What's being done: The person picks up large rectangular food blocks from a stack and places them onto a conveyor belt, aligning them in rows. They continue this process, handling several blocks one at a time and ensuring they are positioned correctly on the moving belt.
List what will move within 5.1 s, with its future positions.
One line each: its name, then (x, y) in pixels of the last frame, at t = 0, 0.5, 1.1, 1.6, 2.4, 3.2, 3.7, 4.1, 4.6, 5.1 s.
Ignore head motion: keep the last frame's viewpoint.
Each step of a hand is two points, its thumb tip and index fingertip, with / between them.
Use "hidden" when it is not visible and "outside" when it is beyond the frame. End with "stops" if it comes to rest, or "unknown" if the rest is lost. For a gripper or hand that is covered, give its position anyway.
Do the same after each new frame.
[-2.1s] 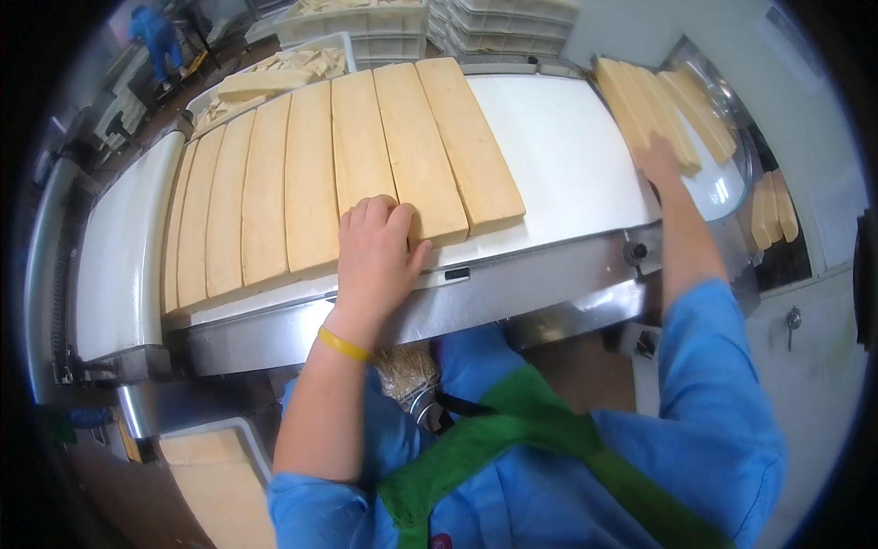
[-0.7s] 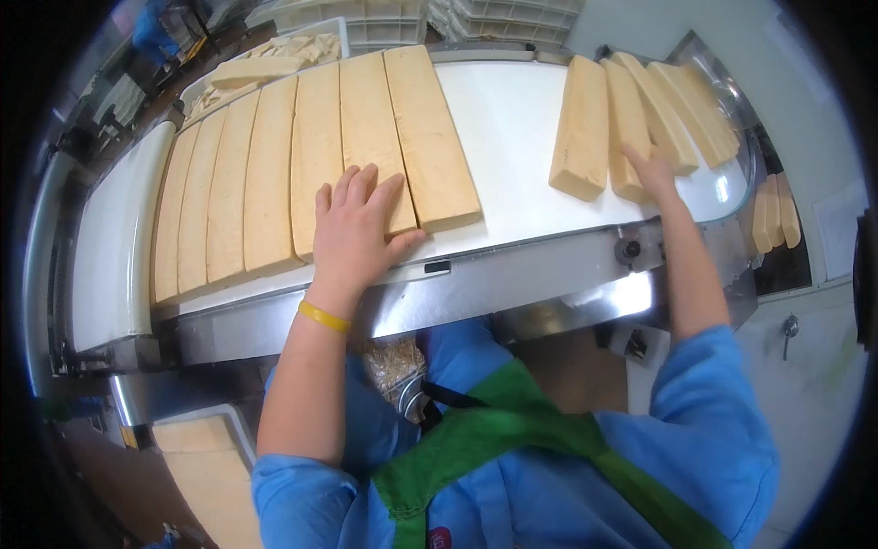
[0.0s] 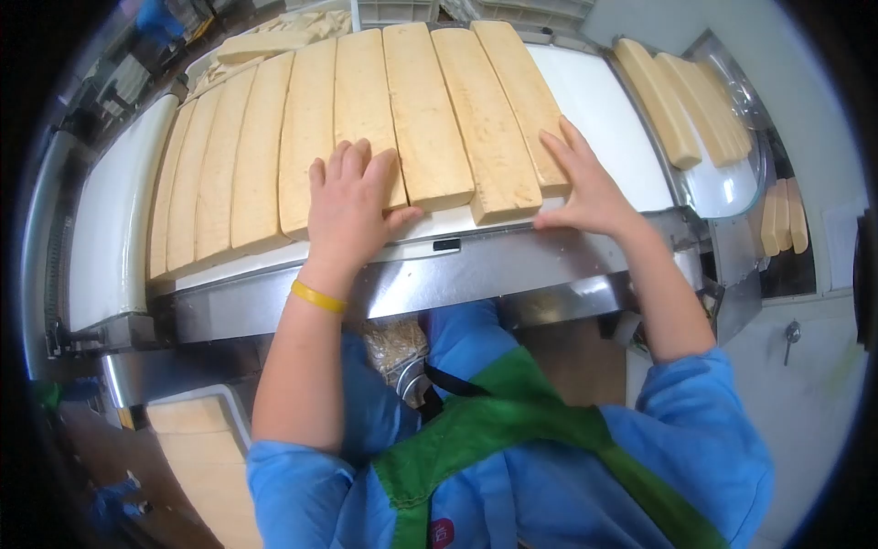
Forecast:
long beige food block: (484, 126) (463, 116) stops
long beige food block: (525, 107) (505, 110) stops
long beige food block: (658, 103) (659, 99) (643, 126) (424, 120) stops
slim metal knife: (414, 250) (414, 250) (414, 250) (414, 250) (500, 163) (463, 162) (493, 231) (461, 236) stops
left hand: (411, 209)/(389, 152) (402, 210)/(377, 155) (395, 213)/(369, 157) (364, 189)/(344, 166) (363, 191)/(345, 176) (354, 200)/(337, 187) (343, 205)/(329, 192) (363, 219)/(349, 213) (366, 211)/(360, 214) (354, 222)/(350, 220)
right hand: (534, 200)/(549, 131) (658, 132)/(683, 132) (633, 154)/(656, 134) (516, 227)/(510, 211) (523, 183)/(532, 177) (480, 179)/(500, 174) (506, 246)/(511, 230) (493, 242)/(482, 219) (645, 115)/(649, 102) (646, 120)/(657, 102)

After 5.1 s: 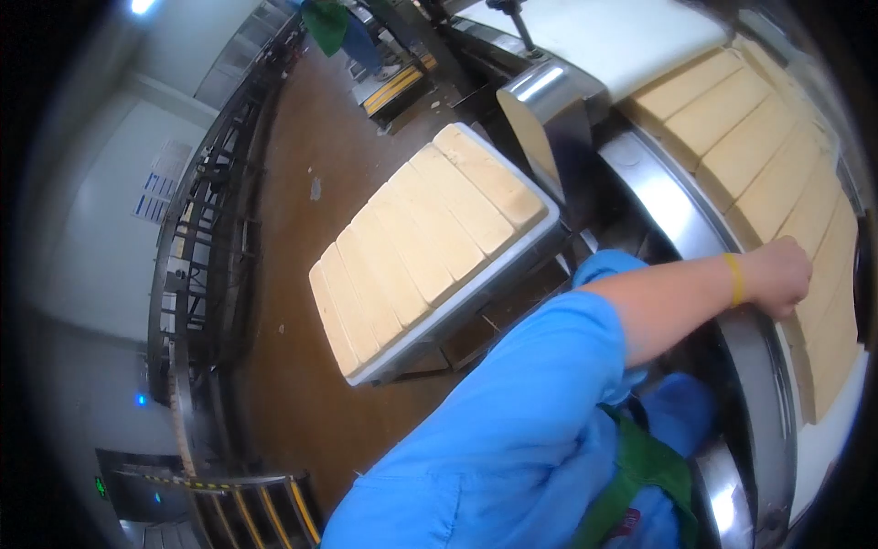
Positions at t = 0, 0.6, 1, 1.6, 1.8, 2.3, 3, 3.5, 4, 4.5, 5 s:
left hand: (783, 306)/(782, 301) (795, 316)/(795, 304) (796, 318)/(813, 299) (795, 320)/(815, 298) (792, 317)/(814, 295) (792, 317)/(817, 293) (803, 370)/(829, 340) (806, 367)/(827, 339) (805, 362)/(825, 332) (803, 353)/(822, 322) (801, 347)/(820, 314)

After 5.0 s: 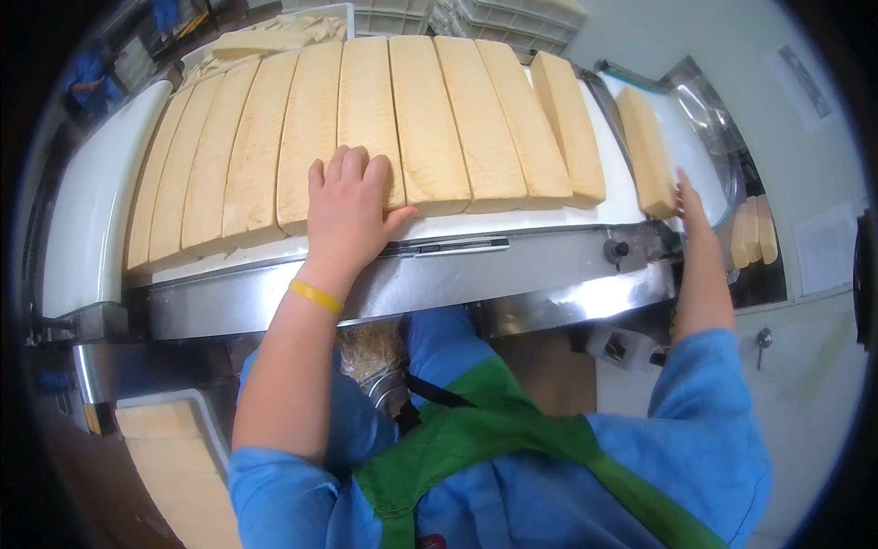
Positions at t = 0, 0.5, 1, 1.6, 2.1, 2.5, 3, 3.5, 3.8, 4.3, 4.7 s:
long beige food block: (646, 151) (587, 124) (585, 130) (536, 132) stops
left hand: (405, 209)/(383, 167) (395, 211)/(371, 173) (378, 209)/(361, 171) (280, 237)/(270, 230) (282, 243)/(271, 239) (286, 248)/(278, 244) (296, 285)/(292, 272) (307, 296)/(301, 280) (313, 294)/(310, 292) (330, 338)/(325, 333) (333, 332)/(325, 324)
right hand: (671, 172)/(665, 185) (596, 169)/(603, 146) (592, 195)/(605, 171) (537, 246)/(537, 230) (540, 250)/(544, 227) (469, 291)/(464, 260) (567, 250)/(578, 232) (533, 234)/(538, 221) (541, 234)/(542, 224) (542, 239)/(544, 230) (544, 239)/(547, 232)

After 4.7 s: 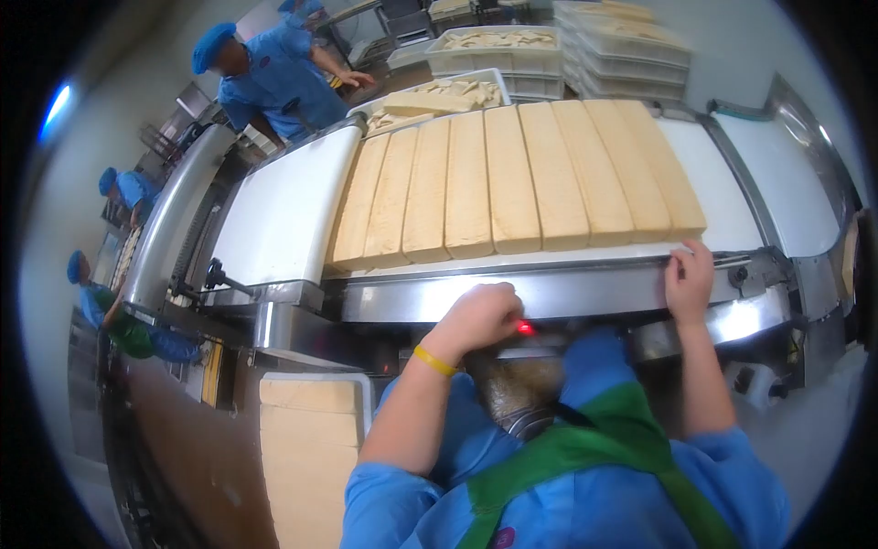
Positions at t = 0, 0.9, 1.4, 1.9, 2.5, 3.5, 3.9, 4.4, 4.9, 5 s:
left hand: (519, 324)/(513, 317) (520, 306)/(524, 295) (504, 275)/(502, 255) (491, 276)/(480, 243) (487, 276)/(473, 245) (480, 273)/(465, 245) (478, 269)/(466, 249) (468, 276)/(455, 251) stops

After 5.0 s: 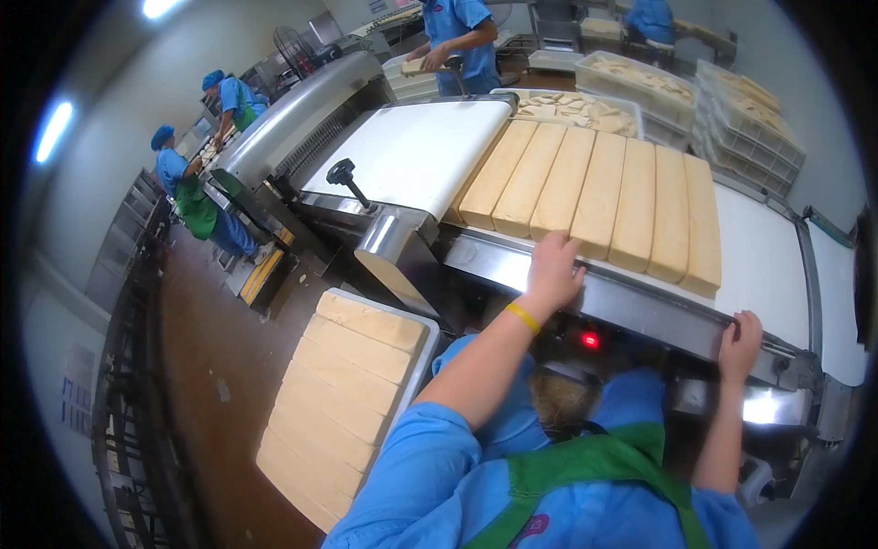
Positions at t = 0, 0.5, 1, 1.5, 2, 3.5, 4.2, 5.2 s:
left hand: (581, 268)/(577, 242) (581, 268)/(579, 240) (583, 269)/(580, 237) (582, 270)/(581, 239) (581, 271)/(578, 238) (576, 268)/(571, 234) (575, 267)/(568, 233) (573, 252)/(558, 243)

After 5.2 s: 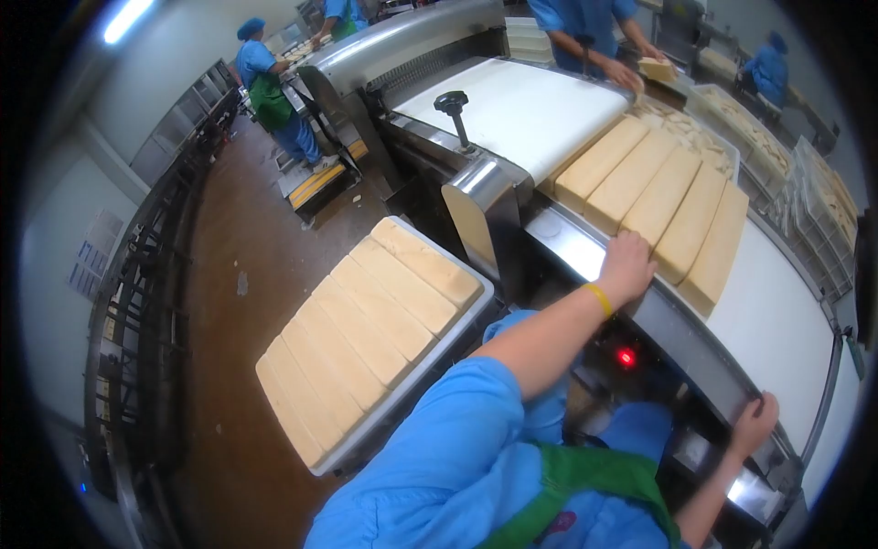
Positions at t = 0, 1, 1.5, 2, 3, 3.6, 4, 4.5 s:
left hand: (654, 268)/(643, 253) (651, 267)/(646, 259) (648, 267)/(648, 261) (649, 267)/(653, 253) (575, 233)/(580, 226) (283, 359)/(274, 358) (269, 360)/(260, 358) (267, 357)/(256, 357)
right hand: (759, 403)/(766, 394) (759, 403)/(766, 394) (758, 404)/(765, 396) (758, 403)/(764, 397) (759, 400)/(766, 390) (658, 316)/(651, 305) (637, 307)/(629, 297) (658, 324)/(654, 312)

